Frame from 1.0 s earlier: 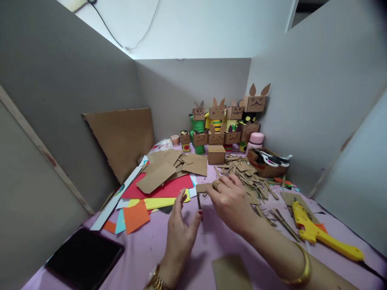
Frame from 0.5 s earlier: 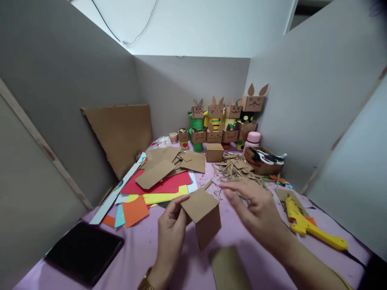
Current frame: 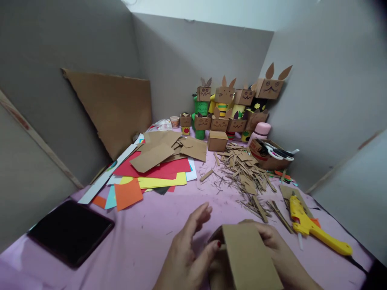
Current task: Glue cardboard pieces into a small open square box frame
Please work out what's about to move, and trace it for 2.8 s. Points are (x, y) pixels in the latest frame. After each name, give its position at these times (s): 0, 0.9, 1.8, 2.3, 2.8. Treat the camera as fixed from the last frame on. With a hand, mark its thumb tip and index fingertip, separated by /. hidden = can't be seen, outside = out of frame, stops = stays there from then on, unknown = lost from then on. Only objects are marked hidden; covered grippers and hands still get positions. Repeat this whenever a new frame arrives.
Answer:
folded brown cardboard box frame: (243, 258) (236, 247) (231, 249) stops
left hand: (211, 244)/(206, 208) (210, 276)/(213, 233) (210, 285)/(206, 230) unknown
right hand: (238, 243)/(238, 246) (242, 254)/(237, 247) (233, 246)/(231, 240) (259, 235)/(252, 223) (309, 229)/(303, 203)

